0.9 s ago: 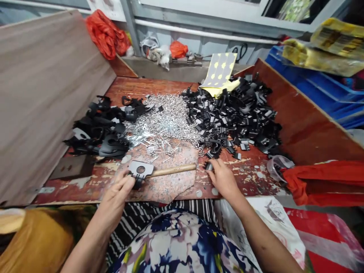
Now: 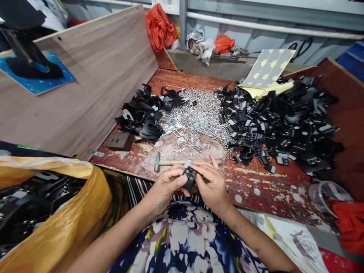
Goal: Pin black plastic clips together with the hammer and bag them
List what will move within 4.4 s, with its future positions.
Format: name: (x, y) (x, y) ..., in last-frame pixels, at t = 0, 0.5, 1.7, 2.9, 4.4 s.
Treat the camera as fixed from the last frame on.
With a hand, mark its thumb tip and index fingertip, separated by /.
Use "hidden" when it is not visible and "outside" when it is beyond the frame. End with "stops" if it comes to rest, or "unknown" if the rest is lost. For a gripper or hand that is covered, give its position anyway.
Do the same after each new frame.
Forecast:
black plastic plate with round hole: (189, 171) (180, 168) (169, 167) (164, 169) (171, 168)
small black plastic clip: (191, 180) (177, 177) (165, 175) (157, 180) (164, 185)
wooden-handled hammer: (181, 163) (181, 163) (178, 168) (180, 177) (180, 177)
left hand: (190, 178)/(193, 182) (177, 178)/(180, 181) (169, 176)/(164, 185) (156, 175)/(157, 179) (165, 171)/(168, 176)
right hand: (198, 172)/(188, 168) (187, 174)/(177, 169) (176, 165)/(168, 161) (182, 149)/(178, 149) (171, 178)/(165, 181)

